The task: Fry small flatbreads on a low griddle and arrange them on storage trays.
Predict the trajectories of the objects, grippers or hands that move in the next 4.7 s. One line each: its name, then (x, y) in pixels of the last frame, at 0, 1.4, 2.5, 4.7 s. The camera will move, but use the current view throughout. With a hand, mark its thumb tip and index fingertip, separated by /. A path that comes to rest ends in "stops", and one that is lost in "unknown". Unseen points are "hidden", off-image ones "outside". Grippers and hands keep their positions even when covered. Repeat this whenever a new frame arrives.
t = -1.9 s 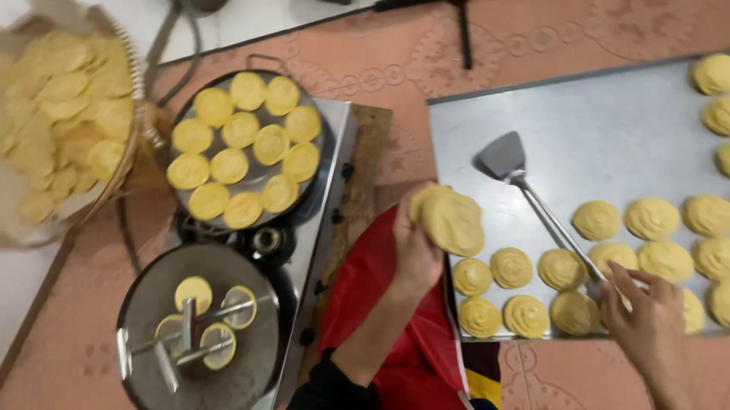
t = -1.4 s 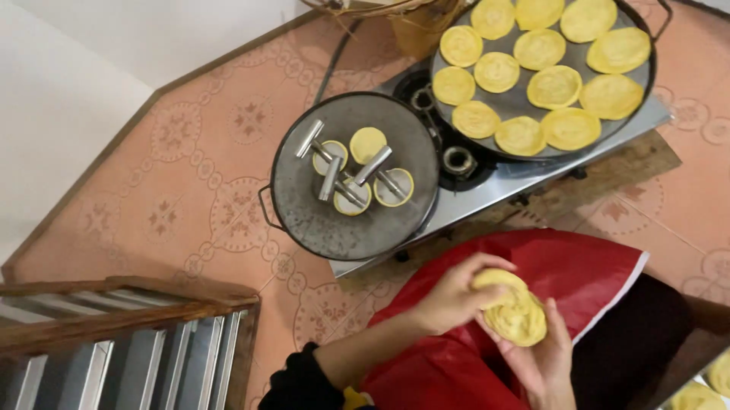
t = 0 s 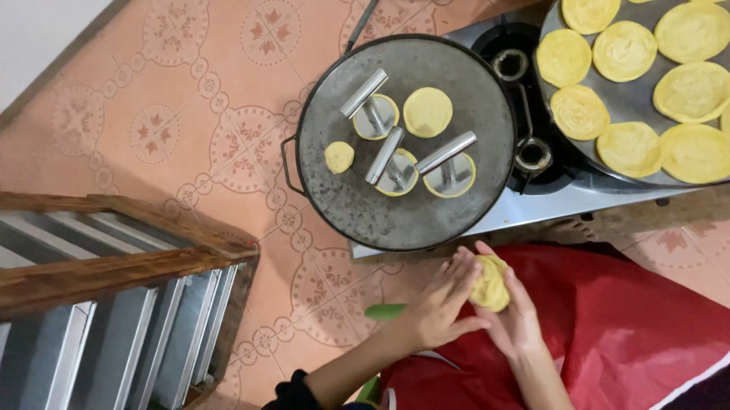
yellow dough piece: (486, 279) (349, 198) (326, 208) (326, 208)
yellow dough piece: (492, 288) (411, 224) (416, 229) (416, 229)
left hand: (486, 324)/(476, 263) (351, 206)/(348, 193) (450, 156)/(440, 145) outside
right hand: (505, 270)/(478, 246) (415, 239)/(416, 205) (564, 225)/(554, 216) unknown

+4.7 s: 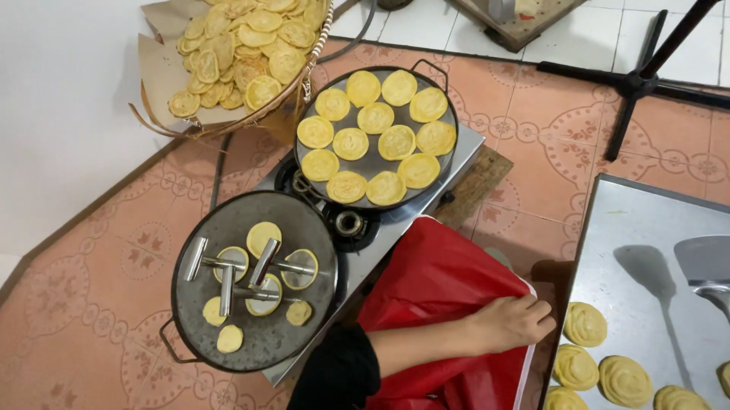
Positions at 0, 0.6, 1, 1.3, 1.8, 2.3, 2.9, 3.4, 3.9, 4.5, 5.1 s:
long metal spatula: hidden (545, 176) (449, 137) (465, 112) (462, 103) (451, 93) (446, 113) (454, 94) (488, 104) (482, 131) (488, 122)
left hand: (538, 317)/(538, 321) (520, 334)/(523, 329) unknown

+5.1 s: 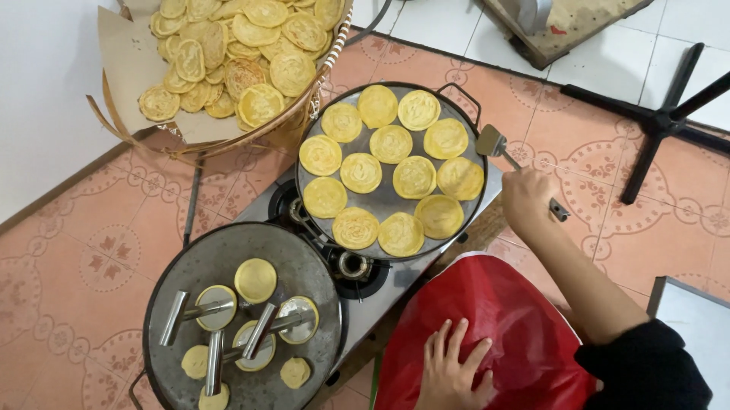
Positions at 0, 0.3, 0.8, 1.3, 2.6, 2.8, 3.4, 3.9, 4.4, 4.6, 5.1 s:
long metal spatula: (517, 169) (505, 175) (449, 87) (518, 189) (472, 72) (518, 131) (504, 185) (492, 184) (508, 180) (505, 178) (509, 172)
round yellow flatbread: (446, 138) (446, 138) (337, 43) hidden hidden hidden hidden hidden hidden hidden hidden
round yellow flatbread: (414, 178) (414, 178) (414, 178) (414, 178) (414, 178) (414, 178) (426, 149) (436, 151) (457, 134) (456, 130) (455, 128)
left hand: (491, 376)/(490, 342) (489, 374)/(489, 341) (492, 371)/(491, 338) (496, 364)/(495, 332) (486, 365)/(486, 331) (486, 364)/(485, 331) (485, 362)/(485, 330) stops
right hand: (523, 183)/(525, 191) (516, 181)/(519, 184) (472, 104)/(480, 108) (533, 187)/(541, 195) (505, 96)/(508, 95) (525, 133)/(544, 140) (534, 195)/(529, 189) (514, 200)/(516, 206) (524, 193)/(527, 197) (520, 191)/(523, 192) (520, 187)/(527, 192)

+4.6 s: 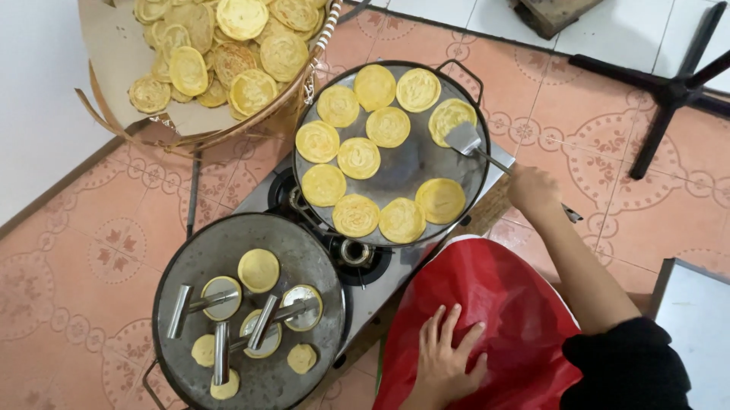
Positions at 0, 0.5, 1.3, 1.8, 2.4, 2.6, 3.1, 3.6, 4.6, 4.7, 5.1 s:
long metal spatula: (505, 171) (509, 164) (467, 152) (487, 195) (463, 157) (462, 158) (571, 168) (535, 183) (491, 196) (484, 198) (466, 200)
round yellow flatbread: (388, 126) (388, 126) (395, 126) (402, 153) (391, 125) stops
round yellow flatbread: (440, 200) (440, 200) (440, 200) (440, 200) (440, 200) (440, 200) (440, 200) (432, 186) (398, 191) (394, 190) (386, 186)
right hand: (521, 184)/(525, 185) (520, 181)/(529, 185) (494, 170)/(481, 153) (503, 203)/(511, 206) (481, 173)/(480, 163) (480, 173)/(482, 173) (590, 162)/(599, 164) (562, 184)/(549, 178) (517, 206)/(510, 201) (509, 205)/(503, 202) (493, 213)/(486, 203)

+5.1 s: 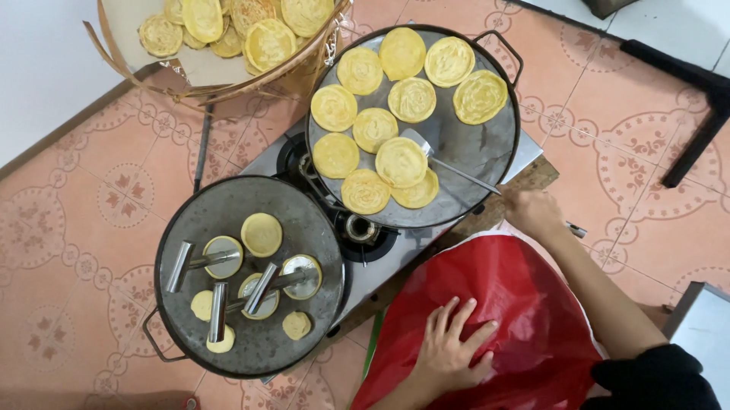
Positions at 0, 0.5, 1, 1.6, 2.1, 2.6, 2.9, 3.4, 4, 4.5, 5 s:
long metal spatula: (485, 184) (490, 195) (589, 162) (552, 185) (553, 187) (535, 172) (555, 196) (527, 179) (512, 212) (501, 191) (543, 196)
round yellow flatbread: (401, 162) (404, 158) (488, 149) (488, 149) (479, 153) (484, 147) stops
round yellow flatbread: (415, 191) (415, 191) (415, 191) (415, 191) (415, 191) (415, 191) (415, 191) (426, 148) (424, 176) (416, 162) (435, 181)
right hand: (512, 202)/(506, 190) (519, 211)/(516, 201) (597, 175)/(610, 177) (576, 196)/(583, 206) (571, 200)/(575, 210) (545, 184)/(551, 194) (576, 203)/(568, 199) (565, 191)/(551, 180) (535, 225)/(535, 226) (529, 204)/(529, 204) (581, 200)/(569, 192)

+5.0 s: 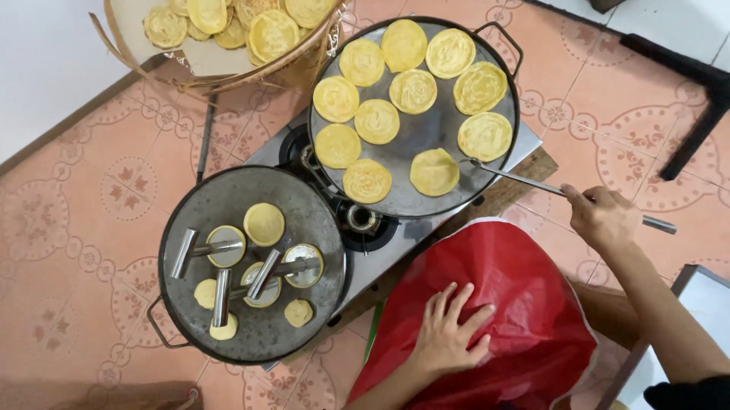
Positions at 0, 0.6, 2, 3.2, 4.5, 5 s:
long metal spatula: (542, 186) (564, 200) (492, 184) (510, 209) (393, 178) (504, 175)
round yellow flatbread: (435, 172) (457, 182) stops
round yellow flatbread: (367, 181) (367, 181) (392, 175) (414, 203) (405, 203) (405, 203)
round yellow flatbread: (338, 146) (338, 146) (338, 146) (338, 146) (332, 150) (422, 150)
left hand: (486, 335)/(490, 306) (488, 340)/(492, 308) (492, 342)/(497, 310) (494, 347)/(498, 315) (483, 351)/(486, 317) (480, 350)/(482, 317)
right hand: (579, 189)/(568, 181) (588, 211)/(578, 193) (517, 197)/(512, 193) (539, 217)/(518, 202) (425, 194)/(424, 187) (517, 187)/(513, 165)

